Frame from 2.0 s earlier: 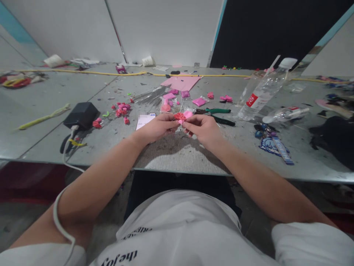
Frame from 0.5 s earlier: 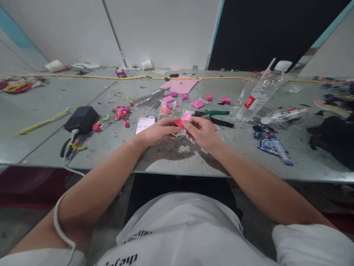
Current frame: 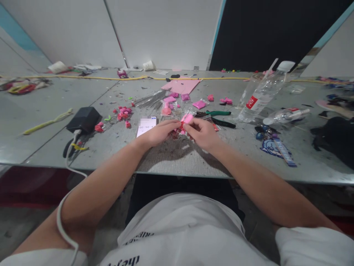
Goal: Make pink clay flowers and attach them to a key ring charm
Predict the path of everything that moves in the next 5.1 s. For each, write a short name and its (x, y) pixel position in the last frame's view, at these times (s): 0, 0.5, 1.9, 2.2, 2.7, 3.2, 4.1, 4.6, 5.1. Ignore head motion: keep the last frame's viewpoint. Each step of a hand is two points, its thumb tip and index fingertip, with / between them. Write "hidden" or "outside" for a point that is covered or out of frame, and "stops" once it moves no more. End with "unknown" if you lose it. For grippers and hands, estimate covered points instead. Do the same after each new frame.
key ring charm with red and pink flowers: (181, 128) (182, 130) (187, 134) (185, 140) stops
left hand: (183, 124)/(180, 130) (184, 125)/(179, 132) (186, 125)/(184, 133) (175, 127)/(176, 123) (181, 119)/(179, 120) (182, 122)/(182, 120) (183, 123)/(183, 120) (184, 127)/(183, 123) (178, 126)/(179, 127)
right hand: (182, 125)/(188, 133) (180, 121)/(188, 132) (180, 121)/(187, 129) (181, 126)/(189, 133) (186, 120)/(187, 122) (181, 124)/(181, 127) (184, 118)/(187, 125) (181, 125)/(184, 128) (182, 120)/(186, 123)

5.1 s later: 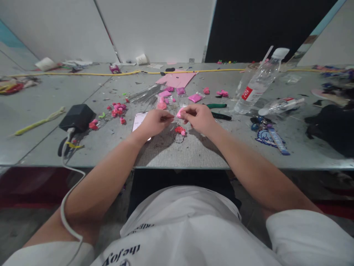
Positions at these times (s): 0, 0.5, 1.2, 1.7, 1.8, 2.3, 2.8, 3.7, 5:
small pink clay ball: hidden hidden hidden hidden hidden (174, 122) (170, 112) (170, 115) (172, 112)
left hand: (173, 120)/(175, 122) (170, 125)/(172, 124) (179, 115)/(177, 116) (178, 120)/(176, 116) (178, 120)/(176, 116) (178, 119)/(176, 115) (173, 107)/(167, 112) (173, 110)/(167, 114) (174, 114)/(172, 113)
right hand: (176, 113)/(181, 117) (183, 111)/(181, 110) (177, 117)/(174, 118) (178, 120)/(177, 122) (178, 120)/(178, 122) (190, 104)/(193, 112) (190, 138)/(194, 138) (191, 138)/(196, 137) (172, 115)/(174, 118)

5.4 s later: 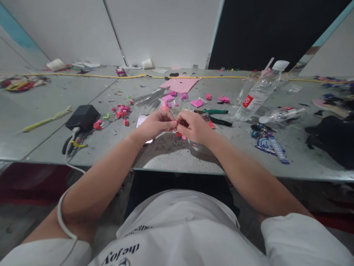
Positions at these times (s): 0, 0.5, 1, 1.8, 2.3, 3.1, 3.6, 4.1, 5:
left hand: (179, 125)/(173, 124) (177, 117)/(176, 119) (180, 123)/(175, 126) (173, 129)/(175, 128) (171, 103)/(170, 107) (189, 121)/(185, 126) (188, 118)/(183, 124) (183, 119)/(180, 123) (183, 124)/(180, 126)
right hand: (177, 125)/(182, 127) (178, 116)/(180, 117) (181, 113)/(180, 117) (181, 117)/(181, 118) (186, 108)/(192, 109) (185, 107)/(191, 114) (183, 112)/(186, 110) (180, 121)/(178, 117) (187, 117)/(189, 121)

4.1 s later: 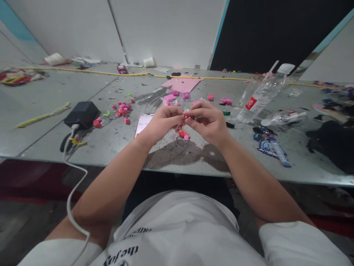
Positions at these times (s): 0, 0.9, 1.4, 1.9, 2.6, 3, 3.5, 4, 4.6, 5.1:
left hand: (187, 119)/(184, 123) (187, 124)/(184, 127) (187, 120)/(183, 124) (187, 119)/(182, 124) (188, 119)/(185, 122) (186, 120)/(184, 121) (180, 116)/(178, 118) (167, 126)/(170, 129) (171, 128)/(171, 132) (172, 130)/(176, 128)
right hand: (185, 121)/(182, 117) (193, 118)/(193, 122) (185, 120)/(187, 120) (186, 117)/(188, 116) (187, 119)/(183, 119) (187, 119)/(183, 119) (188, 116)/(192, 118) (187, 119)/(190, 120) (189, 113)/(189, 112) (186, 113)/(190, 116)

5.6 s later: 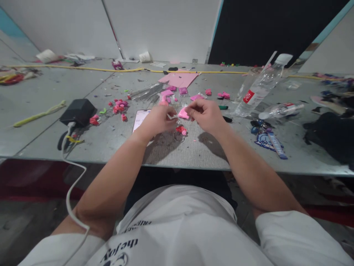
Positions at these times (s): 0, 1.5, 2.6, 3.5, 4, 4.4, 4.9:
tiny pink clay flower bud: hidden hidden hidden (201, 146) (210, 162) (208, 164) (206, 168)
flat pink clay petal: hidden hidden (220, 93) (214, 161) (215, 169) (211, 171) hidden
left hand: (177, 120)/(176, 119) (183, 122)/(176, 125) (195, 139)/(193, 142) (203, 150)/(206, 154) (210, 165)/(215, 167) (207, 169)/(216, 168) (201, 173)/(215, 171)
right hand: (182, 110)/(186, 114) (178, 121)/(182, 115) (223, 87)/(206, 103) (212, 161)/(200, 159) (210, 173)/(203, 167) (207, 174)/(201, 166) (206, 176)/(199, 167)

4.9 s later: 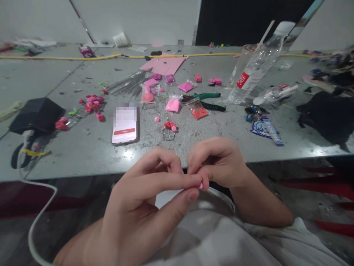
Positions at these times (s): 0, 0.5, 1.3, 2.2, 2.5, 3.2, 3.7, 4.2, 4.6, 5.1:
small pink clay ball: (157, 119) (157, 119) (157, 119) (157, 119) (157, 119) (157, 118) (163, 127) (156, 121) (154, 123) (149, 126)
tiny pink clay flower bud: (201, 185) (202, 192) (190, 178) (158, 153) (158, 154) (158, 154) (158, 154) (158, 154) (158, 154) hidden
left hand: (195, 186)/(213, 185) (201, 193)/(206, 198) (189, 179)/(196, 178) (152, 147)/(158, 145) (151, 122)/(156, 119) (171, 123)/(163, 116) (174, 133)/(168, 127) (157, 123)/(158, 122) (160, 123)/(159, 117) (182, 160)/(180, 165)
right hand: (201, 193)/(192, 177) (198, 198)/(195, 180) (199, 196)/(200, 184) (183, 143)/(185, 150) (183, 142)/(186, 149) (166, 119)/(165, 118) (168, 128)/(173, 133) (179, 116)/(179, 119) (180, 117)/(177, 122) (180, 165)/(178, 164)

